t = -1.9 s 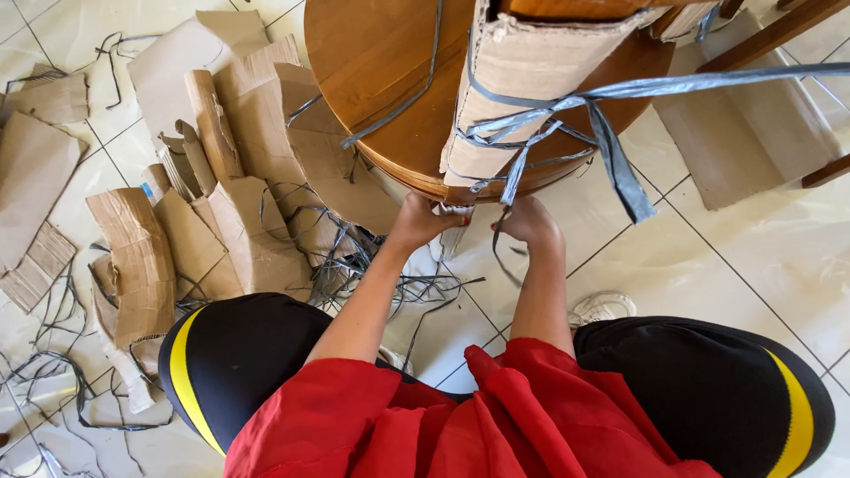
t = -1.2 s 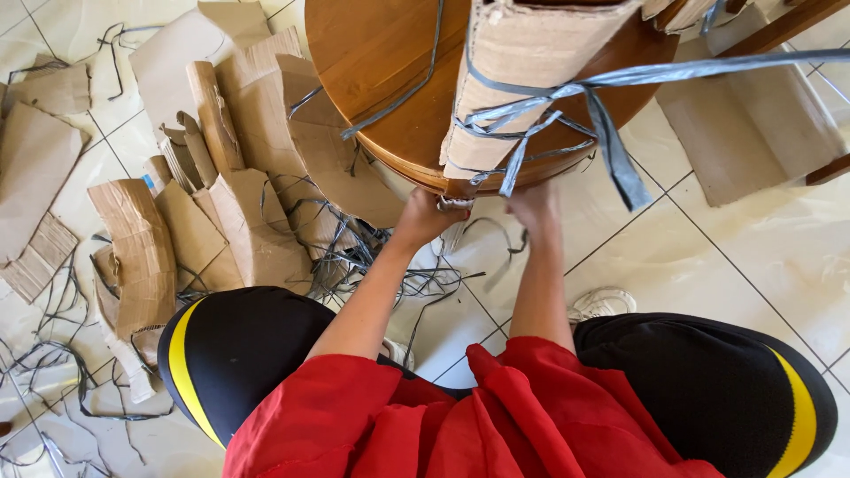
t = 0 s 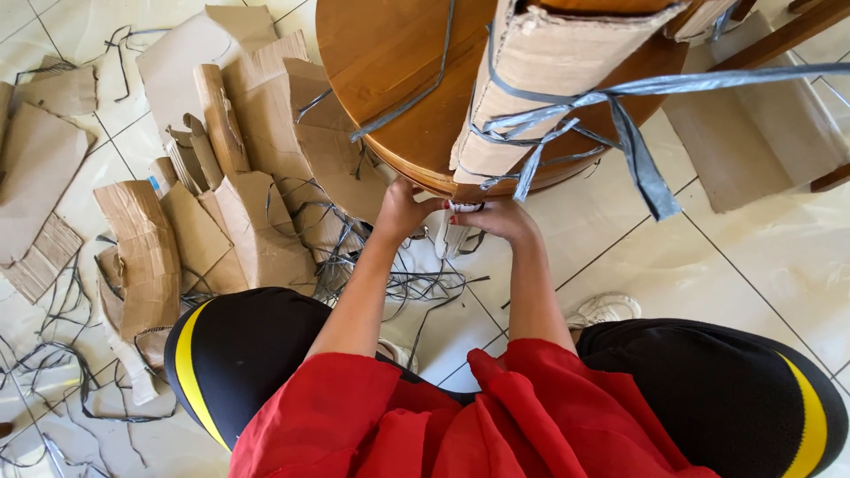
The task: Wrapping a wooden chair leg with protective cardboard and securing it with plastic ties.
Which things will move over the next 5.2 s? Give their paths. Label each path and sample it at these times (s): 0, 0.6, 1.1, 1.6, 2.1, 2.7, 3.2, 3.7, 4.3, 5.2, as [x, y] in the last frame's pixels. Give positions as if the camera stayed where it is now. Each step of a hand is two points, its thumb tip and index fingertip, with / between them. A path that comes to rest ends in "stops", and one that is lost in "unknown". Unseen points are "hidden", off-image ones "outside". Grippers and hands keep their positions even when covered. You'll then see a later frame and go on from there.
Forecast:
small folded cardboard sleeve: [457, 226] [467, 222] [486, 205] stops
gray plastic tie: [478, 238] [456, 224] [489, 221] [489, 219] [466, 203] [470, 220] [464, 221] [464, 224] [471, 223] [460, 220]
left hand: [452, 208]/[437, 182] [445, 237]/[447, 235] [479, 233]/[487, 227] [473, 225]/[485, 218] [469, 215]/[472, 211] [462, 214]/[466, 210] [454, 215]/[464, 212] [449, 219]/[445, 213] [433, 220]/[444, 221] [436, 210]/[447, 216]
right hand: [452, 227]/[463, 199] [449, 218]/[480, 218] [509, 218]/[492, 229] [509, 216]/[493, 210] [488, 233]/[481, 227] [485, 229]/[473, 230] [482, 233]/[468, 228] [480, 240]/[476, 243] [508, 226]/[499, 214] [527, 183]/[524, 188]

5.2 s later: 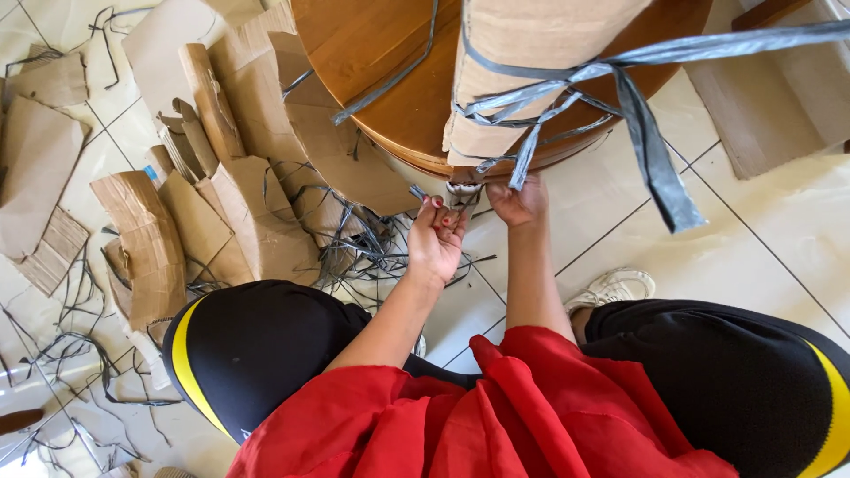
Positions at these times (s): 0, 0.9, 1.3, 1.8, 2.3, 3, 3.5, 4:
gray plastic tie: [452, 206] [477, 199] [484, 190] [472, 205] [473, 203] [480, 203] [475, 203] [473, 208]
left hand: [425, 198]/[436, 204] [475, 200]/[480, 201] [474, 202]/[472, 198] [473, 202]/[469, 199] [474, 202]/[470, 197] [475, 211]/[471, 197] [464, 199]/[465, 195] [465, 199]/[465, 199]
right hand: [522, 161]/[519, 166] [518, 154]/[521, 158] [530, 174]/[536, 188] [481, 232]/[479, 227] [499, 199]/[515, 160] [476, 203]/[481, 192] stops

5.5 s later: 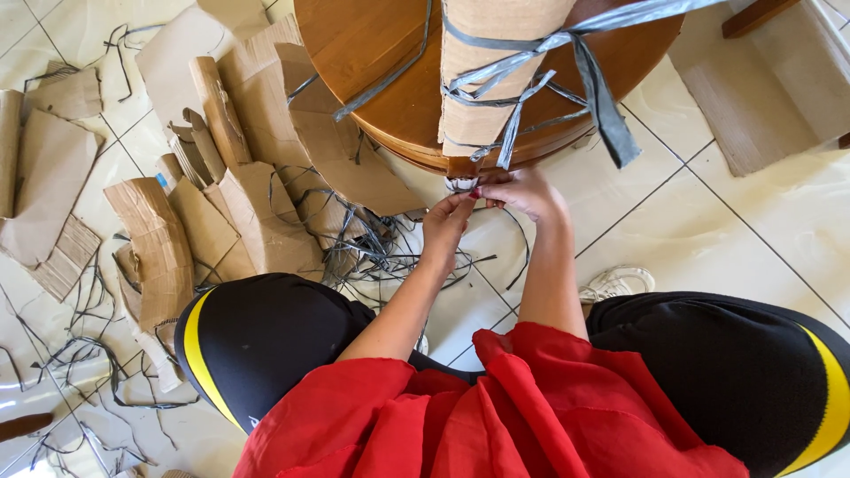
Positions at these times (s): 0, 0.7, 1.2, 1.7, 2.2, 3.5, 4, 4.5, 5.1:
left hand: [472, 200]/[471, 196] [474, 203]/[475, 194] [473, 202]/[477, 191] [476, 202]/[477, 196] [478, 205]/[477, 200] [479, 206]/[476, 202] [478, 207]/[476, 204] [476, 214]/[474, 213] [464, 210]/[463, 210]

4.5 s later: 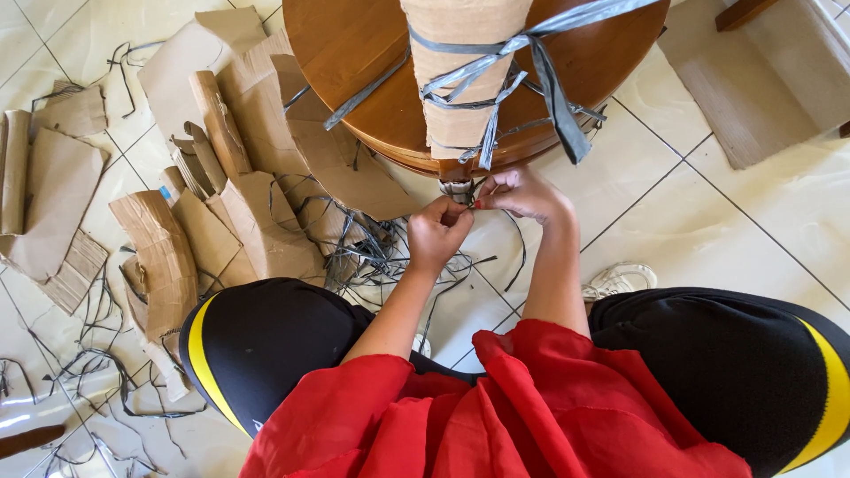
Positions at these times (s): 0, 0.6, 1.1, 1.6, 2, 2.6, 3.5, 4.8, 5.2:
right hand: [477, 202]/[480, 196] [470, 180]/[486, 181] [464, 179]/[487, 184] [467, 176]/[479, 175] [465, 176]/[474, 176] [470, 179]/[489, 192] [469, 181]/[489, 194] [475, 186]/[480, 194] [474, 184]/[475, 190]

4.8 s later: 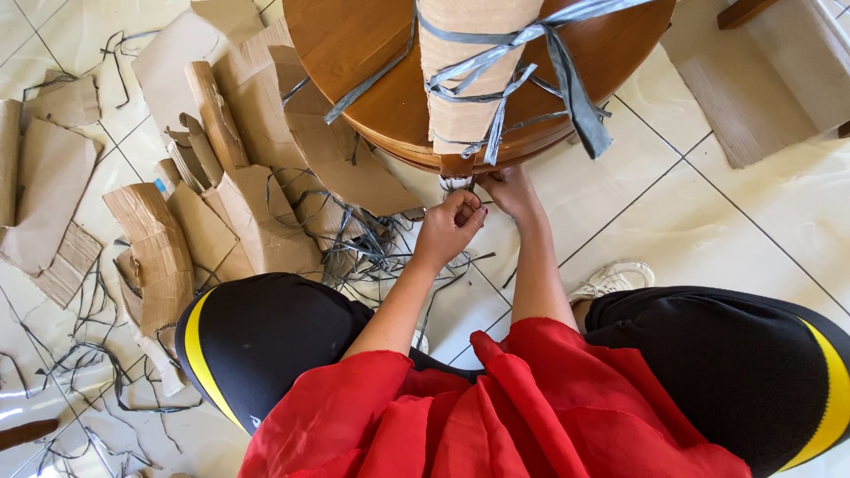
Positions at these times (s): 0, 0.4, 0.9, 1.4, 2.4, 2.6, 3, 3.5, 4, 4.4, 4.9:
thin gray plastic tie: [515, 226] [515, 226] [515, 226] [515, 226] [515, 226] [515, 226] [515, 226] [515, 226] [515, 226] [512, 211] [503, 212]
left hand: [483, 213]/[478, 211] [483, 213]/[478, 211] [481, 214]/[478, 211] [482, 214]/[478, 212] [472, 207]/[474, 218] [471, 208]/[473, 219] [446, 196]/[452, 196] [449, 195]/[449, 186] [453, 197]/[451, 190] stops
right hand: [477, 181]/[482, 190] [476, 179]/[477, 185] [478, 179]/[477, 182] [475, 178]/[475, 181] [476, 171]/[481, 181] [474, 171]/[478, 180] [507, 181]/[511, 187] [475, 262]/[477, 253] [490, 263]/[490, 258] [498, 263]/[530, 245] [504, 253]/[508, 253]

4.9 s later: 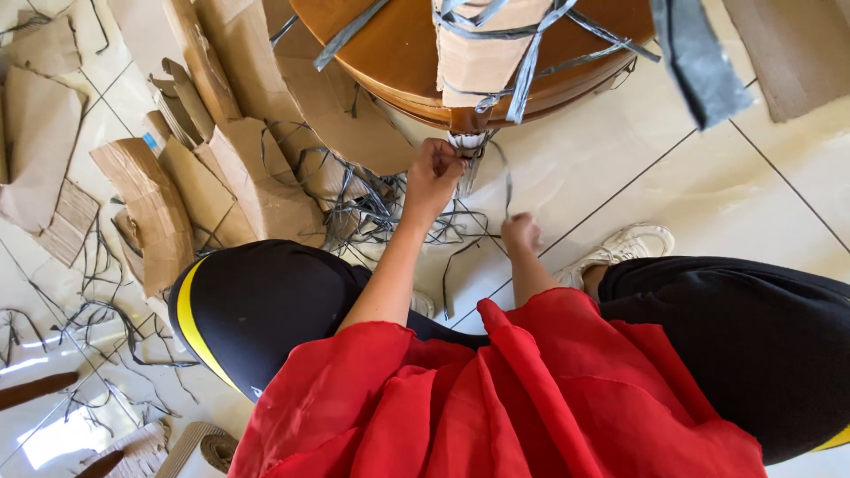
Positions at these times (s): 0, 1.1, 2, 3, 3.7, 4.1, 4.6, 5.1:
thin gray plastic tie: [509, 183] [460, 182] [465, 161] [408, 233] [392, 224] [412, 229] [404, 236] [438, 232]
left hand: [460, 165]/[454, 155] [441, 156]/[446, 123] [433, 154]/[445, 150] [457, 211]/[456, 203] [464, 199]/[460, 196] [468, 195]/[461, 193] [465, 195]/[458, 190] [467, 204]/[464, 202]
right hand: [509, 221]/[513, 220] [492, 140]/[478, 135] [514, 148]/[501, 146] [469, 213]/[467, 211] [469, 220]/[466, 220] [455, 219]/[453, 215] [470, 205]/[470, 199] [464, 193]/[474, 193]

